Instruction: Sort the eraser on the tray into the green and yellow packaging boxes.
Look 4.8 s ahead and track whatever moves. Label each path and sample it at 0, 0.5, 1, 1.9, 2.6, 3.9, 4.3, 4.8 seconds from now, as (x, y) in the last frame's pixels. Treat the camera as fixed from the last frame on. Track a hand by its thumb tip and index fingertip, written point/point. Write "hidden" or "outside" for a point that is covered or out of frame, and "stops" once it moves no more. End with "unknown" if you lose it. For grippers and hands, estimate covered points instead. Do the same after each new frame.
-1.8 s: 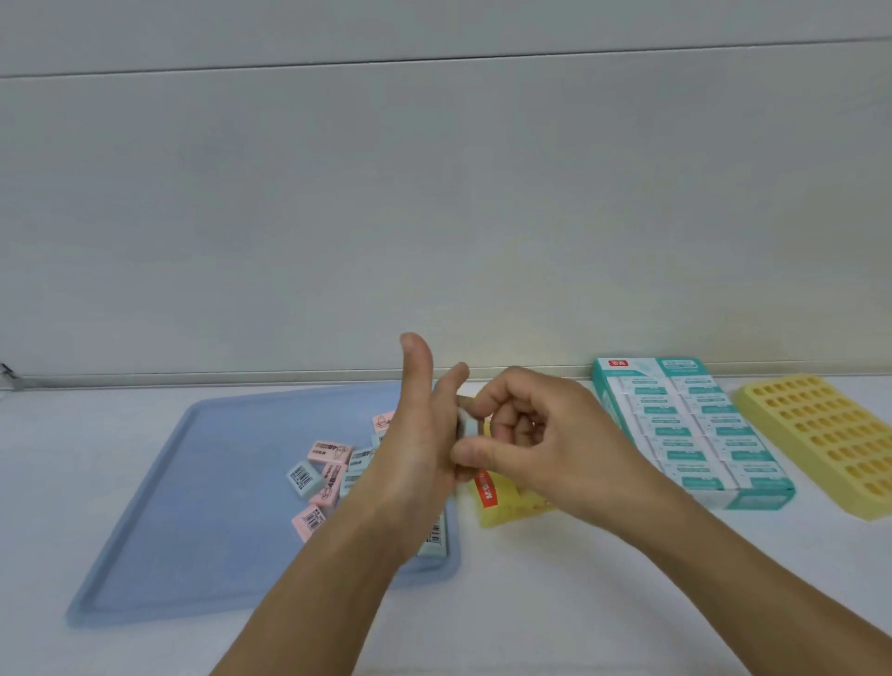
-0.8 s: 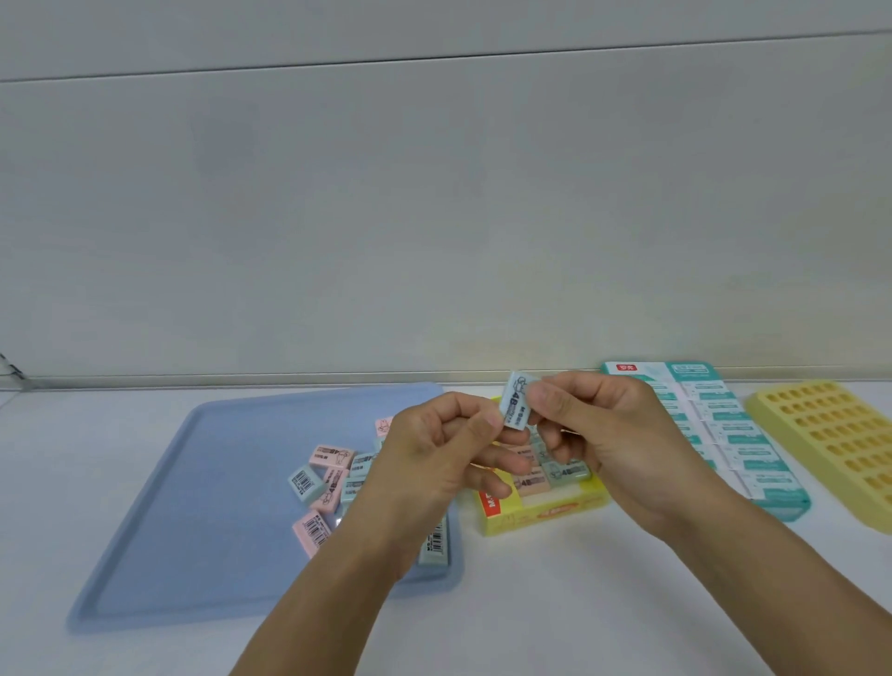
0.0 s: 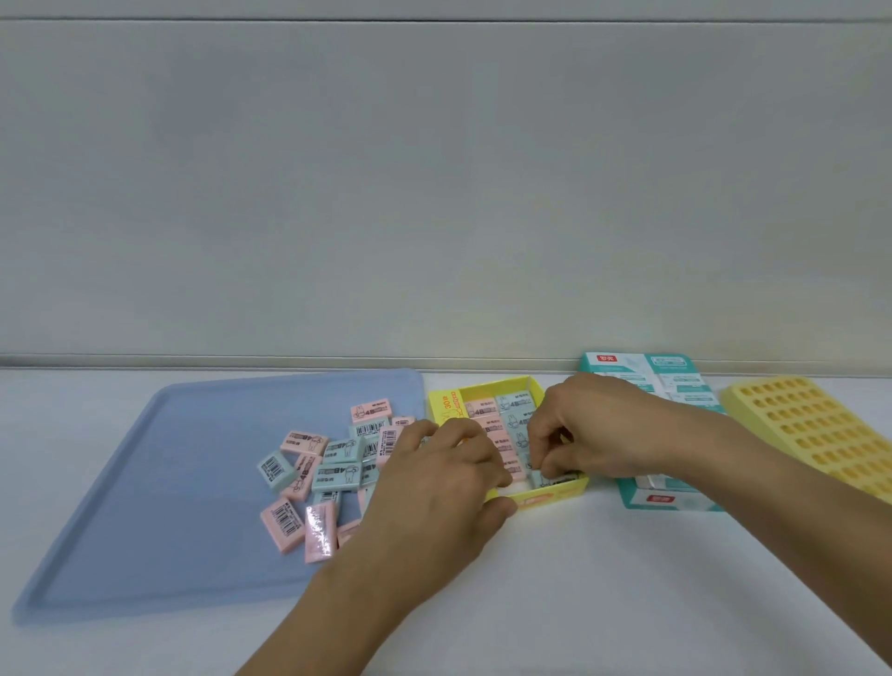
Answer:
pink eraser: (389, 442) (389, 442) (386, 447) (490, 388) (532, 431) (496, 460) (490, 464) (486, 470)
green eraser: hidden hidden hidden (425, 435) (428, 452) (415, 460) stops
left hand: (513, 501)/(501, 496) (515, 504)/(509, 494) (362, 465)/(359, 417) (470, 381)/(466, 409) (489, 455)/(474, 431) (458, 480)/(465, 423) stops
right hand: (536, 465)/(529, 462) (539, 458)/(541, 468) (381, 440)/(363, 418) (501, 405)/(518, 392) (535, 441)/(539, 420) (502, 462)/(509, 463) (492, 465)/(491, 468) (487, 474)/(495, 472)

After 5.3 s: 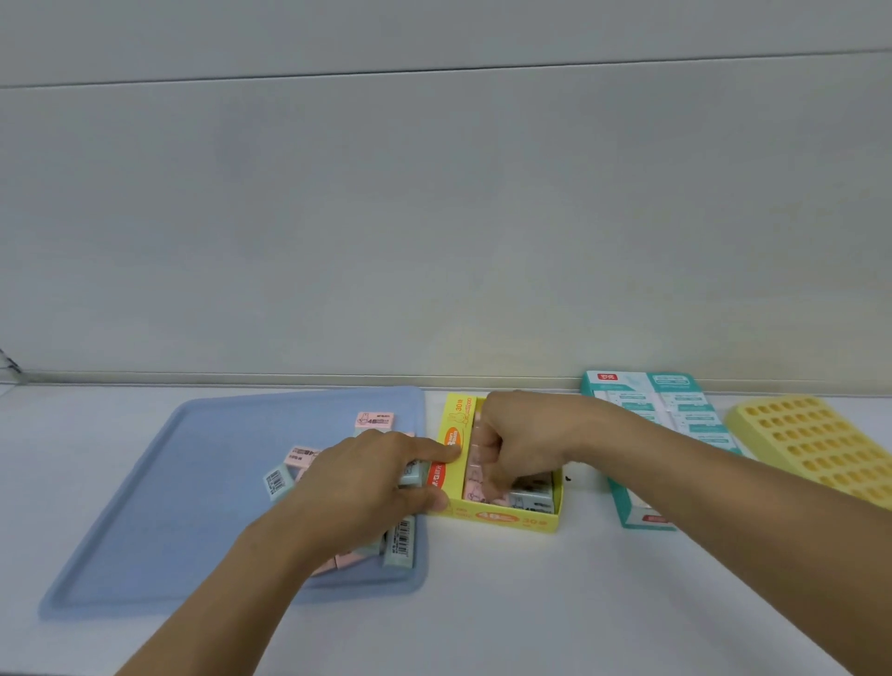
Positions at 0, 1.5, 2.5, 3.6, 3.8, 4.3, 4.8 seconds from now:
green eraser: (413, 474) (443, 405) (523, 417) stops
green eraser: hidden (412, 423) (438, 417) (521, 434) (517, 436) hidden hidden
pink eraser: hidden hidden hidden hidden hidden (403, 451) (388, 416)
pink eraser: (375, 421) (375, 421) (375, 421) (375, 421) (375, 421) (371, 422) (337, 393)
left hand: (450, 490)/(464, 440) (417, 362)/(471, 382) (433, 367)/(463, 386) (505, 467)/(489, 395) (458, 429)/(458, 381) (369, 437)/(369, 422) (331, 391)/(337, 386)
right hand: (482, 496)/(493, 483) (454, 401)/(457, 382) (556, 449)/(552, 443) (521, 429)/(537, 438) (513, 419)/(537, 440) (399, 439)/(398, 420) (390, 411)/(374, 399)

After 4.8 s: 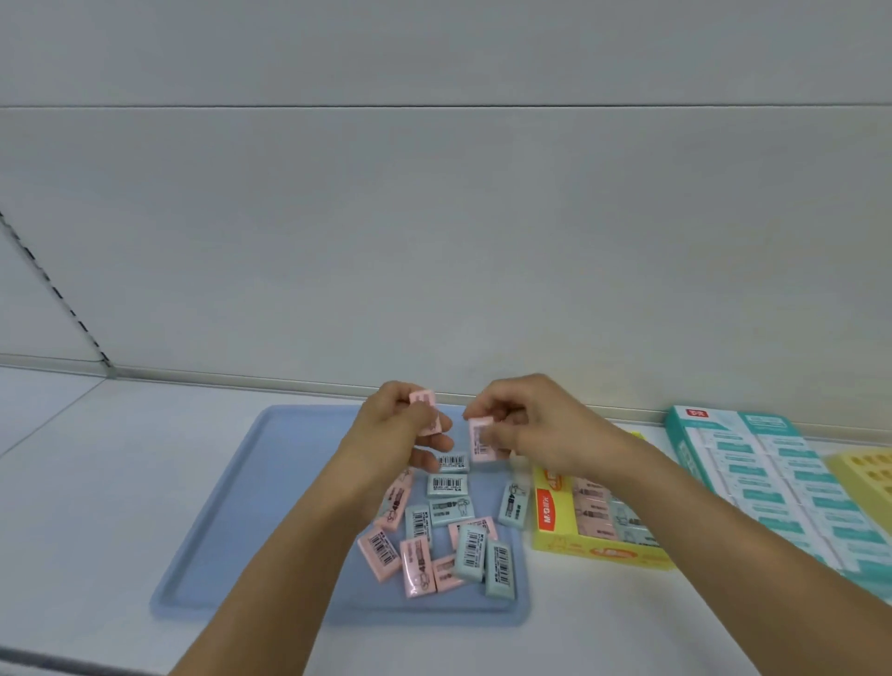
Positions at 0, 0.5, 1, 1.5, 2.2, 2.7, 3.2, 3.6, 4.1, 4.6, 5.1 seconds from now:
pink eraser: (482, 439) (538, 425) (620, 396) (586, 447) hidden hidden (584, 443) stops
pink eraser: (425, 411) (467, 420) (525, 450) (542, 473) (563, 448) (576, 438) (590, 467) (590, 450) (582, 460) hidden hidden
green eraser: (450, 463) (450, 463) (450, 463) (450, 463) (450, 463) (450, 463) (450, 463) (450, 463) (450, 463) (450, 463) (478, 433)
pink eraser: (397, 473) (397, 473) (397, 473) (397, 473) (397, 473) (397, 473) (397, 473) (397, 473) (397, 473) (396, 473) (414, 410)
left hand: (429, 410)/(433, 405) (512, 410)/(526, 430) (570, 444)/(568, 439) (595, 488)/(580, 442) (539, 385)/(627, 407) (547, 433)/(546, 388) (569, 484)/(557, 415) (569, 481)/(556, 413) (572, 484)/(559, 414) (385, 474)/(395, 449) (416, 420)/(415, 415)
right hand: (485, 433)/(468, 420) (553, 448)/(551, 414) (615, 407)/(622, 401) (573, 445)/(574, 431) (547, 448)/(539, 437) (574, 449)/(581, 432) (585, 476)/(588, 455) (587, 467)/(595, 447) (586, 461)/(582, 463) (474, 443)/(458, 442) (478, 443)/(488, 436)

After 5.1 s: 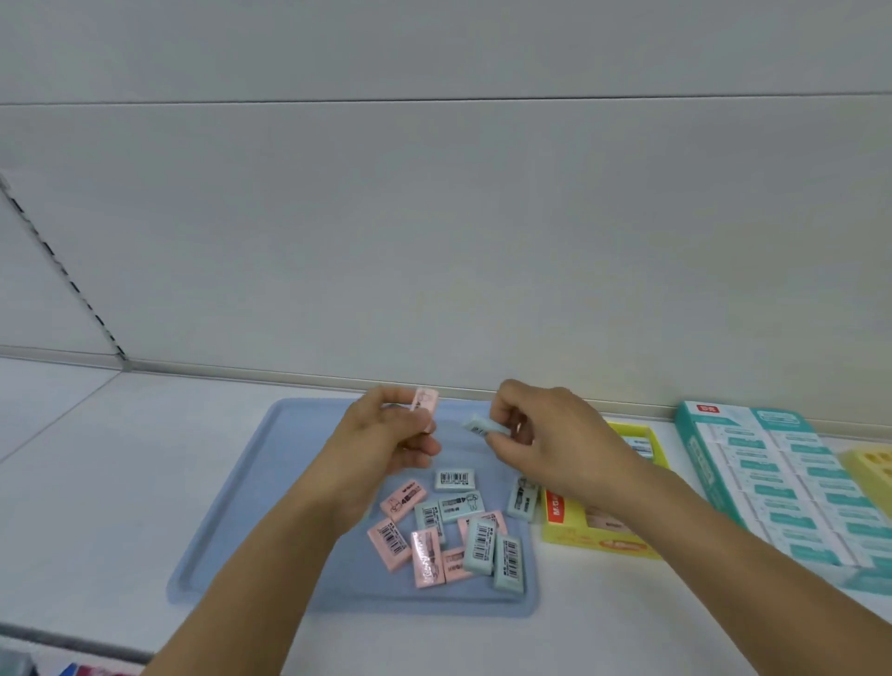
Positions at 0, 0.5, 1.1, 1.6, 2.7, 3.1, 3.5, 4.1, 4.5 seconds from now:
green eraser: (488, 425) (567, 412) (652, 401) (652, 487) (650, 488) hidden hidden hidden hidden
pink eraser: (424, 403) (522, 410) (572, 405) (563, 430) (608, 420) (603, 475) (601, 477) hidden hidden
green eraser: (454, 478) (454, 478) (454, 478) (454, 478) (454, 478) (454, 478) (454, 478) (452, 480) (485, 430)
pink eraser: (403, 499) (403, 499) (403, 499) (403, 499) (403, 499) (403, 499) (403, 499) (413, 492) (424, 442)
left hand: (425, 413)/(425, 407) (560, 427)/(553, 407) (614, 409)/(606, 414) (558, 410)/(577, 411) (567, 372)/(580, 361) (613, 531)/(578, 411) (611, 534)/(578, 408) (418, 497)/(422, 467) (414, 426)/(414, 423)
right hand: (488, 436)/(498, 428) (563, 439)/(569, 396) (644, 396)/(644, 399) (624, 473)/(619, 466) (585, 430)/(595, 402) (586, 486)/(582, 459) (589, 483)/(586, 481) (467, 471)/(453, 462) (479, 438)/(489, 431)

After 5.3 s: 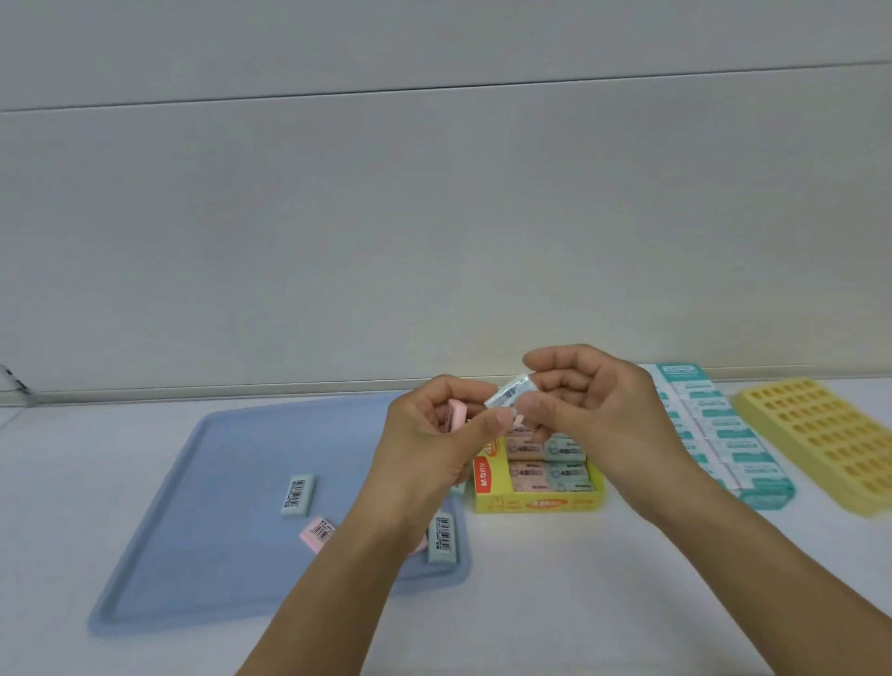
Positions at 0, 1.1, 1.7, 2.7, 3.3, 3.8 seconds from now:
green eraser: (510, 394) (570, 462) stops
pink eraser: (456, 415) (494, 439) (526, 451) hidden hidden hidden
left hand: (508, 415)/(501, 402) (460, 372)/(497, 396) (494, 422)/(489, 377) (381, 466)/(384, 446) (378, 493)/(366, 480) (383, 512)/(360, 508)
right hand: (518, 400)/(525, 360) (533, 437)/(529, 420) (516, 451)/(525, 440) (452, 435)/(444, 440) (456, 458)/(424, 459) (423, 418)/(430, 426)

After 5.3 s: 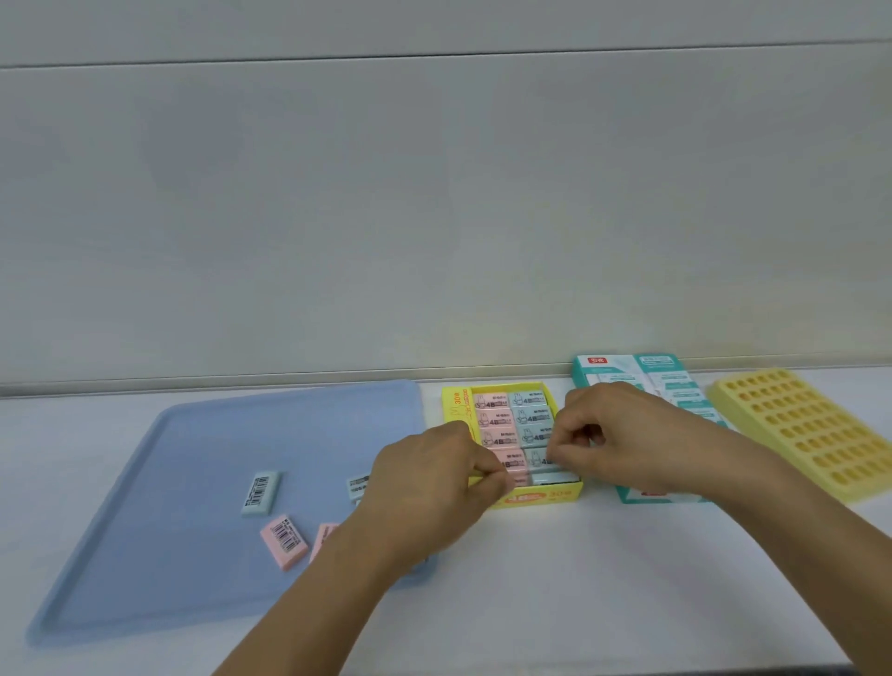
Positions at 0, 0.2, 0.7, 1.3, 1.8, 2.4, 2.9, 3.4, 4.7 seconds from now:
green eraser: hidden hidden hidden hidden (449, 454) (499, 417) (510, 414) (508, 471) (514, 478)
left hand: (517, 464)/(509, 469) (516, 466)/(507, 472) (513, 468)/(507, 473) (515, 465)/(504, 472) (444, 362)/(487, 383) (483, 418)/(491, 404) (496, 436)/(491, 402) (495, 488)/(495, 429) (496, 498)/(497, 474)
right hand: (552, 452)/(557, 466) (539, 472)/(544, 473) (546, 469)/(548, 470) (551, 456)/(554, 464) (508, 429)/(520, 436) (509, 418)/(506, 404) (516, 428)/(517, 405) (507, 457)/(508, 467) (541, 457)/(519, 463)

